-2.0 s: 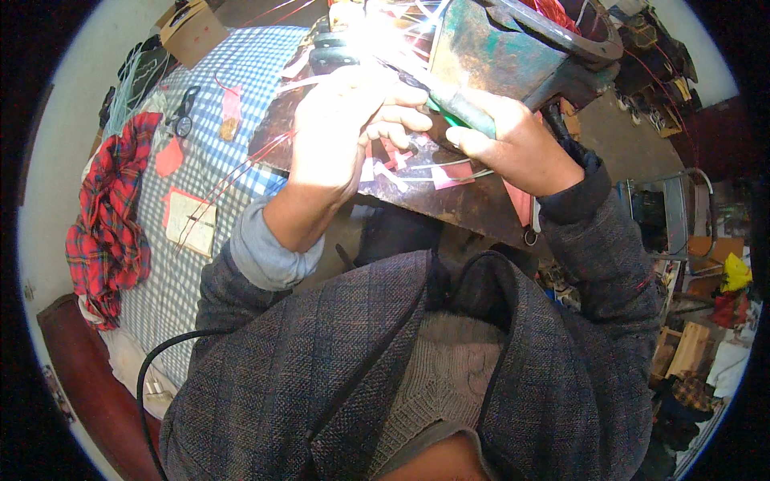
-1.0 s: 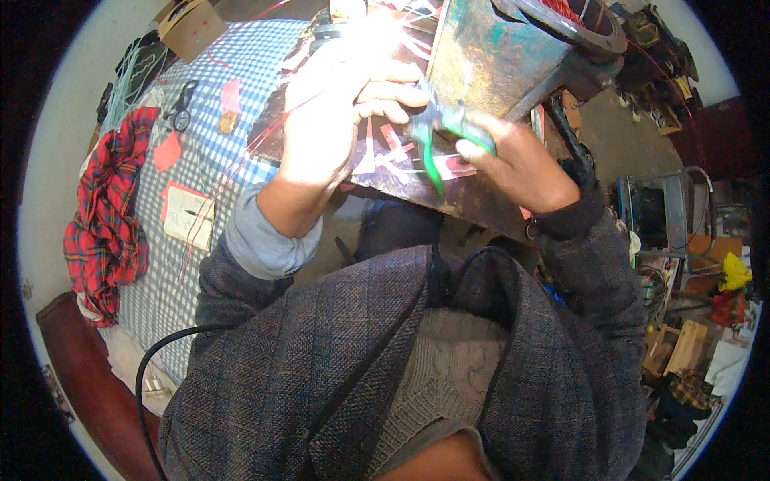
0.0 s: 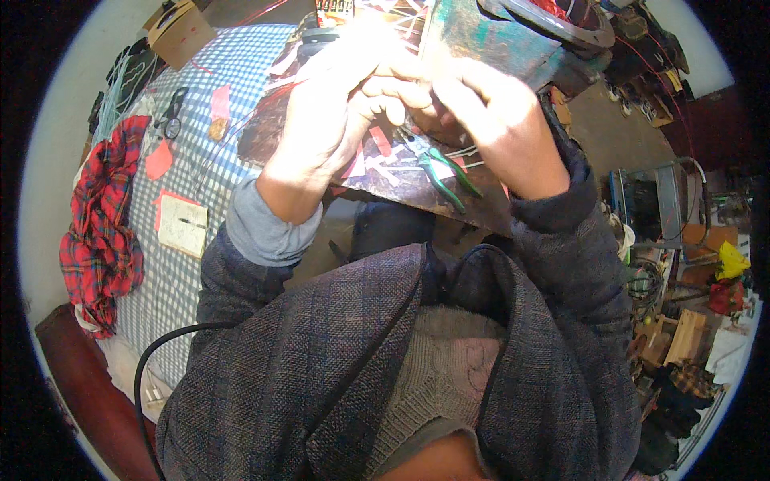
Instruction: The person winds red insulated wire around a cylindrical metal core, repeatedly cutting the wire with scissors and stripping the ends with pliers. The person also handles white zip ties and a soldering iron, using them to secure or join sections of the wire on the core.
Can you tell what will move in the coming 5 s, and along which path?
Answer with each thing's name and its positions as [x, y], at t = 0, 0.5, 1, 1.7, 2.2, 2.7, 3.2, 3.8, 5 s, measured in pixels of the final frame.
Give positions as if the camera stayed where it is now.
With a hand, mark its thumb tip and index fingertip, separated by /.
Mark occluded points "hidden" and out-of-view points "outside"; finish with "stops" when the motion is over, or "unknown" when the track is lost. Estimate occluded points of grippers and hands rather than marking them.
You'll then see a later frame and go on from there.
thin reddish copper wire: [271, 94] [279, 106] [334, 146] [377, 143] [381, 136] [360, 138] [389, 165] [372, 156] [399, 124]
left hand: [376, 53]/[406, 48] [376, 67]/[404, 66] [392, 131]/[403, 145] [408, 146]/[410, 167] [341, 71]/[352, 88] [296, 60]/[308, 67] [295, 84]/[310, 83] [351, 85]/[362, 98] [399, 154]/[406, 159]
right hand: [449, 113]/[430, 84] [414, 40]/[408, 32] [431, 99]/[431, 80] [436, 185]/[439, 179] [431, 204]/[430, 202] [428, 205]/[423, 204] [448, 172]/[438, 173] [409, 219]/[404, 217] [401, 179]/[393, 182]

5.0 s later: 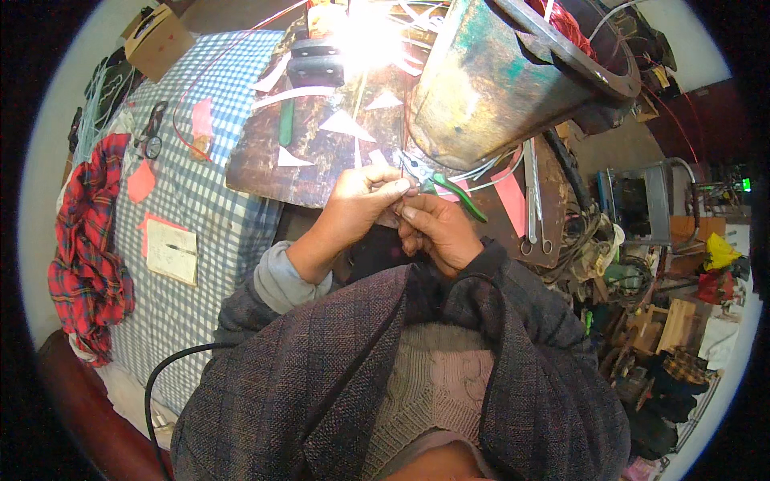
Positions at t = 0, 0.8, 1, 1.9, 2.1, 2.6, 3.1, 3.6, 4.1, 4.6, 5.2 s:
long steel knife: [529, 189] [529, 189] [529, 189] [529, 189] [529, 189] [529, 189] [529, 189] [538, 190] [550, 192] [533, 183] [527, 182]
left hand: [405, 184]/[412, 189] [373, 73]/[370, 81] [382, 58]/[377, 66] [397, 45]/[385, 50] [395, 47]/[382, 50] [389, 55]/[377, 50] [383, 145]/[380, 135] [426, 186]/[426, 172] [390, 178]/[390, 161] [351, 164]/[347, 144] [365, 117]/[357, 75]
right hand: [407, 210]/[397, 212] [411, 233]/[401, 235] [414, 231]/[403, 235] [438, 225]/[425, 228] [454, 229]/[440, 228] [553, 234]/[555, 229] [537, 234]/[548, 226] [541, 223]/[552, 212] [560, 219]/[568, 208] [532, 224]/[546, 210] [552, 223]/[563, 211]

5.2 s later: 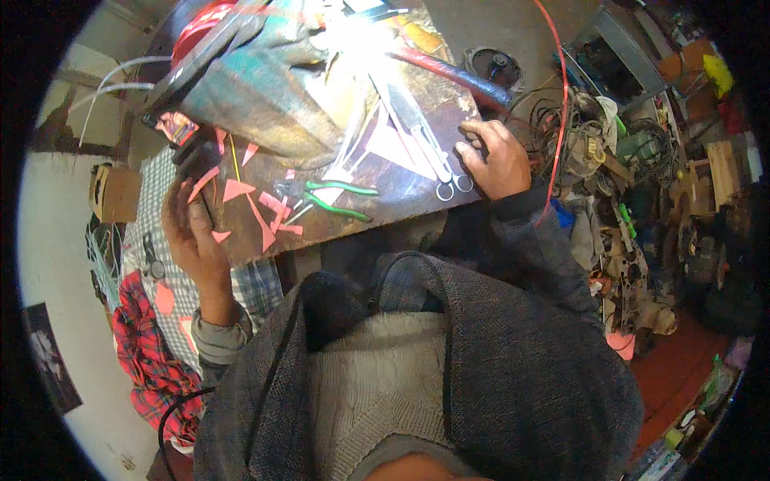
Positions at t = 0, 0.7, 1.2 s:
left hand: [193, 205]/[177, 182] [137, 123]/[164, 82] [151, 121]/[164, 90]
right hand: [463, 148]/[469, 127] [459, 69]/[462, 55] [386, 4]/[406, 9]

